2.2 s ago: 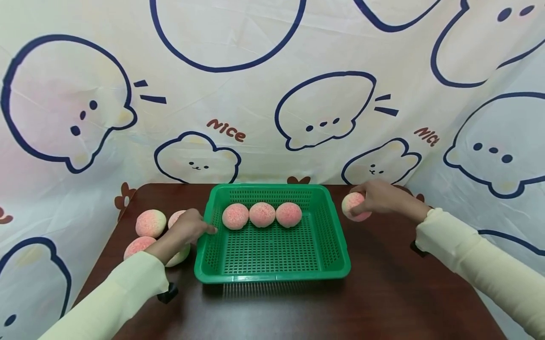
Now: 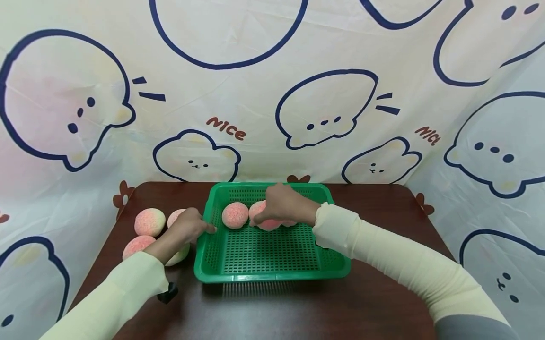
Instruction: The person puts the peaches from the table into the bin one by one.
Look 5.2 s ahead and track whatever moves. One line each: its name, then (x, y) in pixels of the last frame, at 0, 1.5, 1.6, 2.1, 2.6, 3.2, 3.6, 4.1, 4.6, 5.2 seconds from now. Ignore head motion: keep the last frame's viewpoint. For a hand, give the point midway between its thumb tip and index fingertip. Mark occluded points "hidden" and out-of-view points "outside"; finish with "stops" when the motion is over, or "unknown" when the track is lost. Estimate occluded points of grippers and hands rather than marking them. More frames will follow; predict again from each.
pink and yellow peach: (269, 217) (245, 233) stops
right hand: (259, 218) (232, 238) (231, 239) (231, 243) (231, 244) (230, 244) (230, 243) (229, 243) (231, 242) (264, 209)

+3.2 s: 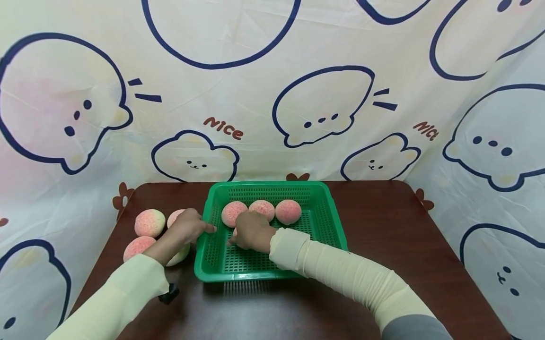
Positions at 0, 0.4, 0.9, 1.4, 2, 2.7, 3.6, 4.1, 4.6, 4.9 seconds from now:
left hand: (203, 230) (203, 231) (203, 231) (202, 231) (203, 230) (202, 231) (203, 231) (205, 231) (194, 206) (181, 199)
right hand: (230, 244) (230, 243) (229, 242) (231, 241) (263, 208) (326, 204) (321, 209) (319, 217) stops

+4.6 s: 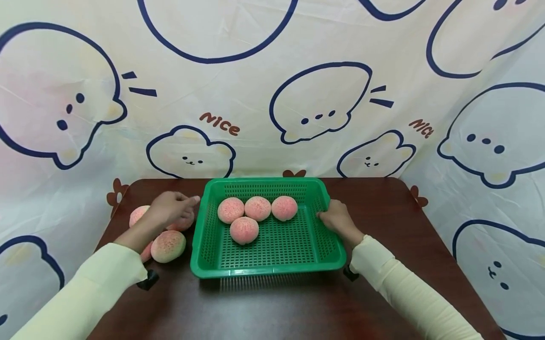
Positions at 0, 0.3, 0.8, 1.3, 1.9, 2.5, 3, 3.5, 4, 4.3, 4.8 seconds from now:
pink peach: (179, 219) (179, 219) (179, 219) (182, 218) (181, 214) (182, 193) (190, 174) (210, 177) (228, 180) (236, 186) (255, 194)
left hand: (190, 202) (177, 195) (186, 213) (184, 218) (183, 212) (182, 190) (190, 173) (209, 176) (225, 183) (233, 191) (250, 198)

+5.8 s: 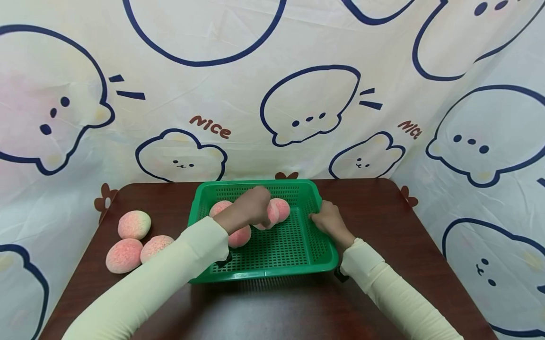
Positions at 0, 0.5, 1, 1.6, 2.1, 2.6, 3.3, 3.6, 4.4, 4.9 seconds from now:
pink peach: (265, 215) (267, 223) (268, 226) (267, 229) stops
left hand: (258, 218) (261, 228) (264, 231) (265, 233) unknown

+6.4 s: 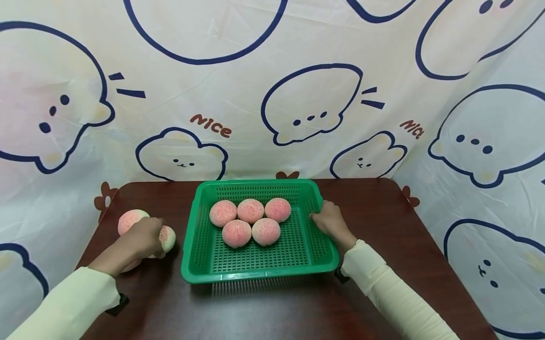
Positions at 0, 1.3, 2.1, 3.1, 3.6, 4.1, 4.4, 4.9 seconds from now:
pink and pale green peach: (158, 241) (166, 213) (198, 218) (218, 242) (219, 252) (219, 255) stops
left hand: (158, 239) (167, 212) (202, 224) (217, 245) (215, 260) (212, 261) stops

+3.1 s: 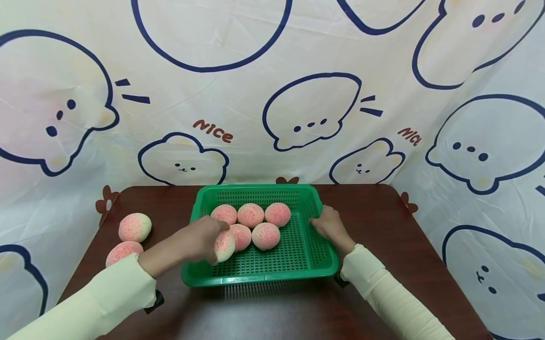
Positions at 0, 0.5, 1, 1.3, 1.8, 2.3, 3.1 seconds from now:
pink and pale green peach: (219, 246) (220, 256) (219, 258) (219, 259) (220, 261) (222, 262) hidden
left hand: (218, 249) (215, 263) (213, 265) (212, 265) (211, 265) (213, 260) unknown

